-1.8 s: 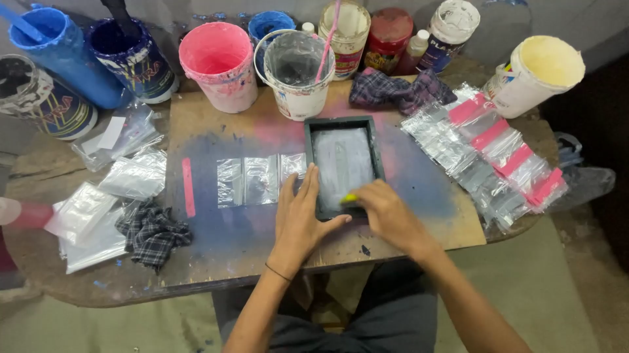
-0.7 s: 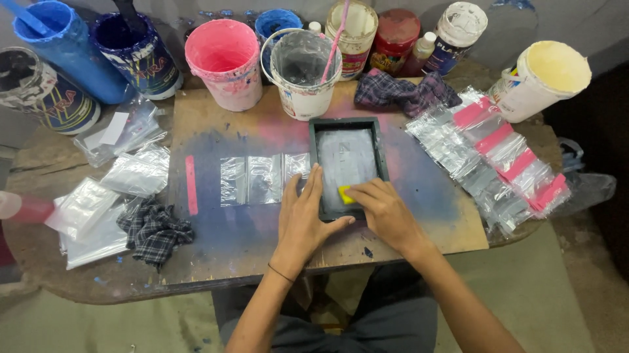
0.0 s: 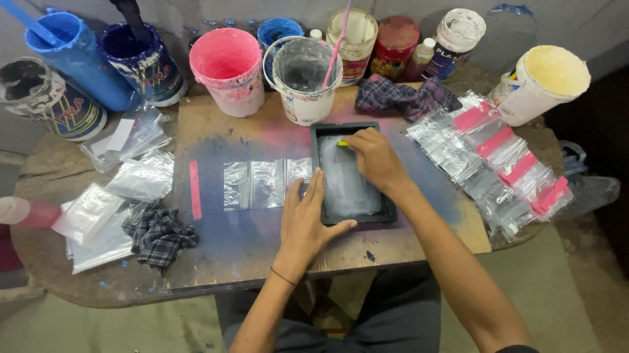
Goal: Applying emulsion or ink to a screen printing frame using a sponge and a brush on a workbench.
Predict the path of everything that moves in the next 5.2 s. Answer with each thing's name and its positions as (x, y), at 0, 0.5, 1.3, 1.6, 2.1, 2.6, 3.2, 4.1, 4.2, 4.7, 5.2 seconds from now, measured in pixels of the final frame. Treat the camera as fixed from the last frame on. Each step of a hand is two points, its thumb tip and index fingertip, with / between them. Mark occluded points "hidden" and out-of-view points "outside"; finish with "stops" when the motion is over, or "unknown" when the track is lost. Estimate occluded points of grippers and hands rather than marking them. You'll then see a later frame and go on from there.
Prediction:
yellow squeegee: (343, 144) (346, 198) (347, 154) (345, 174) (351, 209) (344, 152) (356, 214) (341, 145) stops
left hand: (357, 226)/(320, 173) (355, 225)/(320, 173) (356, 226)/(320, 173) (354, 225)/(320, 173) (354, 226)/(320, 173) (356, 225)/(319, 173) (354, 226)/(320, 173) (332, 192)/(322, 169) (320, 188)/(320, 167) (292, 176)/(298, 165) (294, 174)/(298, 165)
right hand: (351, 143)/(342, 144) (364, 200)/(348, 201) (351, 153)/(343, 153) (356, 174)/(344, 174) (366, 204)/(352, 205) (354, 151)/(342, 153) (365, 206)/(351, 204) (361, 134)/(361, 119) (376, 140)/(378, 125) (375, 162)/(386, 152) (377, 162)/(384, 155)

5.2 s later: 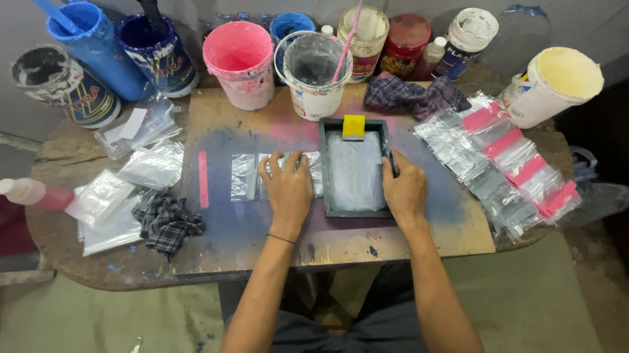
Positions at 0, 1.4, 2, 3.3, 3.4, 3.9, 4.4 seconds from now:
dark screen printing frame: (357, 169) (360, 166) (360, 188) (339, 239) stops
clear plastic bag strip with gray stripes: (300, 174) (300, 174) (300, 174) (289, 165) (290, 165) (299, 164) (300, 164)
left hand: (302, 169)/(306, 160) (301, 168)/(306, 159) (307, 162)/(308, 154) (237, 148)/(236, 137) (230, 149)/(229, 138) (238, 150)/(237, 145) (238, 147)/(238, 144)
right hand: (384, 159)/(392, 152) (386, 158)/(392, 150) (382, 159)/(383, 144) (335, 207)/(332, 189) (352, 183)/(351, 175) (367, 156)/(367, 145) (368, 155)/(368, 150)

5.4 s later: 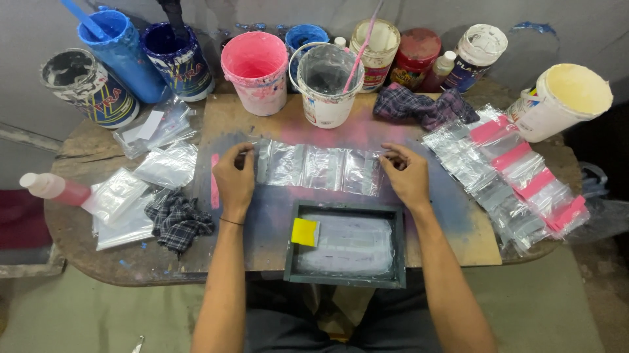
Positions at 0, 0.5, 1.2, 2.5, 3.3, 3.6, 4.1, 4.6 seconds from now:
clear plastic bag strip with gray stripes: (316, 167) (351, 155) (473, 177) (485, 187) (478, 186) (472, 180) (498, 167) (498, 167)
clear plastic bag strip: (167, 165) (167, 165) (167, 165) (167, 165) (167, 165) (167, 165) (167, 165) (242, 118)
left hand: (251, 152)/(253, 146) (273, 144)/(281, 138) (422, 128)/(436, 118) (445, 132)/(458, 130) (430, 128)/(434, 130) (406, 135)/(422, 129) (284, 144)/(293, 135) (240, 147)/(236, 131)
right hand: (379, 160)/(380, 146) (428, 157)/(429, 151) (549, 214)/(553, 208) (540, 232)/(549, 226) (539, 239)/(545, 233) (540, 232)/(547, 223) (342, 180)/(338, 176) (262, 131)/(257, 125)

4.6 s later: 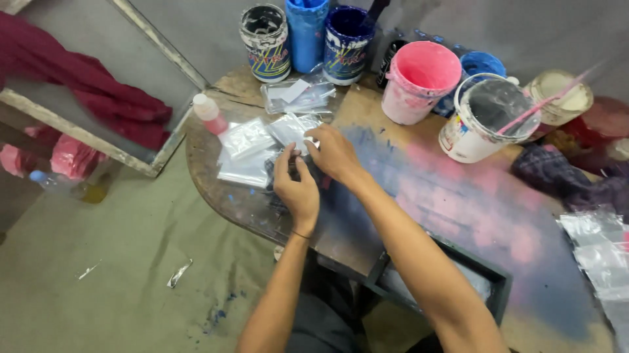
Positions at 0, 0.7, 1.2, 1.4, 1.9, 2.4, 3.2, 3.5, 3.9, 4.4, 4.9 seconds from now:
clear plastic bag strip: (295, 131) (263, 134) (244, 151) (236, 158) (239, 177) (243, 179) (415, 161) (448, 164) (445, 169) (443, 169) (440, 169)
left hand: (296, 159)/(293, 144) (262, 167)/(244, 156) (248, 173)/(225, 177) (253, 176)/(228, 177) (262, 212)/(263, 215) (242, 220)/(241, 219) (345, 160)/(348, 151) (355, 169)/(362, 157) (354, 166)/(352, 161) (352, 173)/(353, 161) (349, 171)/(349, 163)
right hand: (309, 143)/(304, 137) (276, 162)/(268, 155) (261, 177)/(253, 169) (259, 179)/(255, 155) (259, 142)/(257, 138) (272, 127)/(271, 123) (455, 165)/(453, 159) (489, 190)/(473, 175) (472, 174)/(470, 161) (471, 169)/(471, 158) (476, 170)/(476, 159)

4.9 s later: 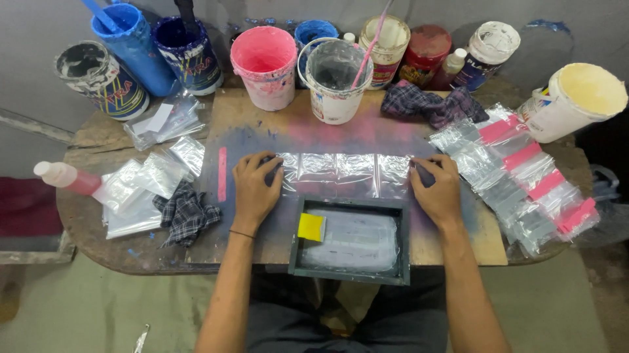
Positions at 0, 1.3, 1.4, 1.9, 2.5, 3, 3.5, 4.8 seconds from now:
dark screen printing frame: (351, 240) (351, 240) (351, 240) (351, 240) (349, 241) (323, 191) (290, 171) (287, 172)
clear plastic bag strip: (344, 174) (341, 173) (341, 173) (340, 174) (330, 177) (337, 176) stops
left hand: (281, 170)/(282, 161) (293, 182)/(291, 162) (292, 185)/(292, 166) (282, 182)/(288, 167) (278, 174)/(284, 169) (235, 158)/(237, 147) (257, 159)/(253, 148) (256, 162)/(253, 152)
right hand: (413, 171)/(414, 160) (405, 174)/(411, 160) (403, 175)/(409, 161) (403, 175)/(404, 166) (353, 206)/(351, 199) (353, 176)/(356, 171) (323, 169)/(328, 167) (315, 175)/(327, 170)

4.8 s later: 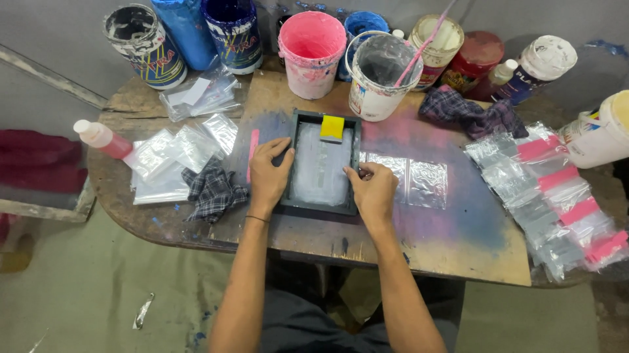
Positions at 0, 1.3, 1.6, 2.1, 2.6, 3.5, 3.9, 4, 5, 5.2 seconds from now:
white bucket of gray ink: (384, 78) (385, 76) (390, 76) (394, 104) (377, 79) stops
long pink and purple stirring stick: (432, 34) (440, 23) (450, 29) (455, 94) (466, 100) (446, 40) stops
left hand: (292, 149)/(289, 138) (376, 77)/(360, 82) (380, 84)/(365, 85) (374, 120)/(365, 104) (354, 102)/(345, 89) (371, 80)/(355, 87) (310, 124)/(309, 106) (305, 126)/(306, 108) (298, 129)/(299, 110) (298, 129)/(299, 108)
right hand: (346, 170)/(359, 166) outside outside/(461, 15) (489, 72)/(469, 90) (493, 93)/(480, 83) (387, 140)/(383, 138) (366, 160)/(364, 151) stops

